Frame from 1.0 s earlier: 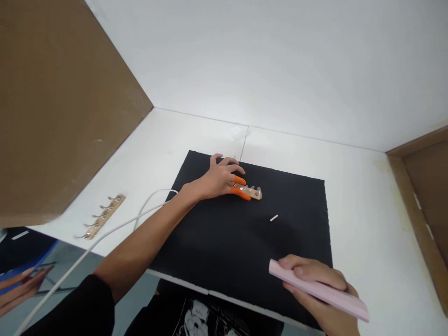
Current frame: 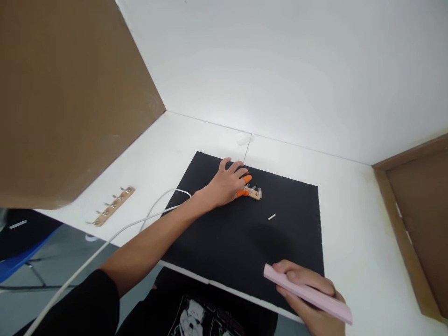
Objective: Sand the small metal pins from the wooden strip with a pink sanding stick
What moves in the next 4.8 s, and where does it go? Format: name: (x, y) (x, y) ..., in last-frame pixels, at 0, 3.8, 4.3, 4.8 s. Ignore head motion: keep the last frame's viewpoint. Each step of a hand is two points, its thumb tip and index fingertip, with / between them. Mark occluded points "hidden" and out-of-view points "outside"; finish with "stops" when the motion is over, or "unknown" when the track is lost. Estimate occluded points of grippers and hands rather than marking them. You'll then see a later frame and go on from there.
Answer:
pink sanding stick: (307, 293) (210, 169) stops
wooden strip with metal pins: (114, 206) hidden hidden (179, 290)

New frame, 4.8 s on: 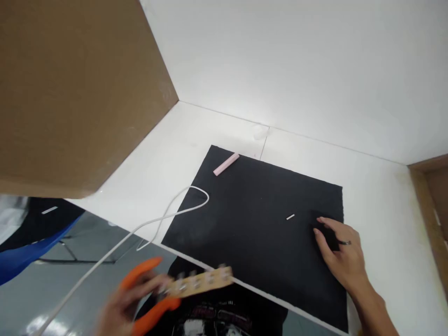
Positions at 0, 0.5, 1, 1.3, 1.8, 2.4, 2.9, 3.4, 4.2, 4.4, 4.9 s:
wooden strip with metal pins: (199, 283) (274, 196) (261, 181) (274, 194) (280, 196) (277, 190) (276, 191) (288, 174) stops
small thin white file: (290, 217) (290, 217) (290, 217) (290, 217) (290, 217) (290, 217) (290, 217) (293, 218) (301, 218) (311, 226) (315, 229)
small metal pin: hidden (257, 187) (244, 182) (267, 177) (266, 183) (258, 182) (258, 184) (262, 182) (262, 183) (263, 182) (263, 172)
small metal pin: hidden (266, 190) (253, 179) (272, 185) (274, 189) (268, 185) stops
left hand: (165, 291)/(164, 274) (255, 194)/(256, 185) (244, 187)/(243, 183) (252, 217)/(251, 202) (263, 190)/(268, 179) (255, 189)/(259, 180) (260, 188)/(259, 184) (261, 186)/(258, 184) (261, 183)/(261, 184) (264, 184)/(262, 184) (263, 174)/(262, 173)
right hand: (317, 229)/(319, 219) (306, 222)/(306, 210) (299, 223)/(299, 210) (298, 227)/(300, 213) (309, 232)/(312, 218) (294, 216)/(291, 211) (286, 220)/(291, 212) (294, 220)/(293, 219) (304, 223)/(296, 218) (315, 230)/(307, 225) (323, 230)/(314, 223)

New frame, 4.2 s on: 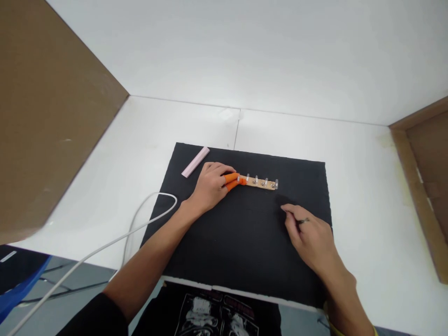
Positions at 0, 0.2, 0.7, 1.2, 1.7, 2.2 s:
small thin white file: (283, 208) (295, 216) (298, 220) (284, 211) (280, 212) (359, 99)
small metal pin: (239, 177) (240, 176) (238, 164) (235, 170) (231, 168) (290, 123)
left hand: (237, 178)/(239, 178) (240, 178)/(239, 178) (239, 167)/(238, 165) (234, 172)/(234, 173) (230, 170)/(232, 171) (293, 133)/(287, 131)
right hand: (288, 213)/(279, 209) (300, 219)/(292, 214) (306, 221)/(298, 213) (287, 212)/(280, 209) (284, 209)/(276, 213) (355, 109)/(342, 116)

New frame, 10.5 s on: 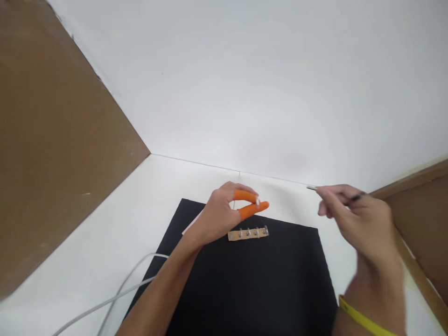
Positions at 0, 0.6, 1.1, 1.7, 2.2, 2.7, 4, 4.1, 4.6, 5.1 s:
small thin white file: (313, 189) (270, 286) (261, 293) (261, 292) (261, 293) (260, 293) (254, 256) (250, 252) (253, 260) (254, 259)
small metal pin: (258, 201) (234, 235) (234, 228) stops
small metal pin: (241, 233) (241, 233) (241, 233) (241, 233) (244, 230) (245, 231) (228, 263) (228, 262) (228, 258) (228, 261)
left hand: (265, 207)/(259, 206) (235, 238)/(232, 236) (239, 244)/(235, 230) (244, 239)/(241, 233) (240, 233)/(241, 233) (238, 229)/(243, 235) (234, 257)/(232, 261) (235, 256)/(230, 263) (230, 257)/(229, 259) (228, 261)/(230, 258)
right hand: (319, 190)/(319, 204) (272, 278)/(269, 292) (261, 284)/(263, 301) (261, 284)/(261, 300) (261, 282)/(261, 300) (259, 283)/(261, 300) (258, 254)/(252, 258) (254, 250)/(249, 255) (254, 258)/(251, 264) (256, 259)/(256, 261)

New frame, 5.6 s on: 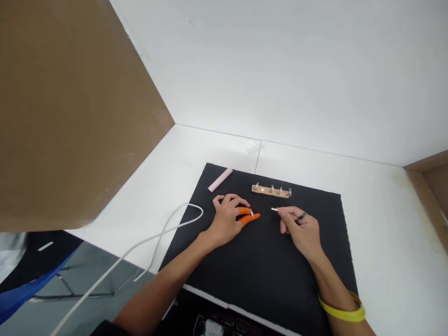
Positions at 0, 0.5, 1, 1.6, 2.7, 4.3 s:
small thin white file: (275, 210) (349, 252) (368, 279) (402, 325) (400, 327) (444, 310)
small metal pin: (252, 213) (282, 258) outside outside (296, 308) (305, 324)
left hand: (247, 213)/(251, 215) (290, 261)/(286, 260) outside outside (296, 299)/(299, 312) (301, 315)/(308, 335)
right hand: (278, 209)/(277, 210) (340, 272)/(337, 272) unknown

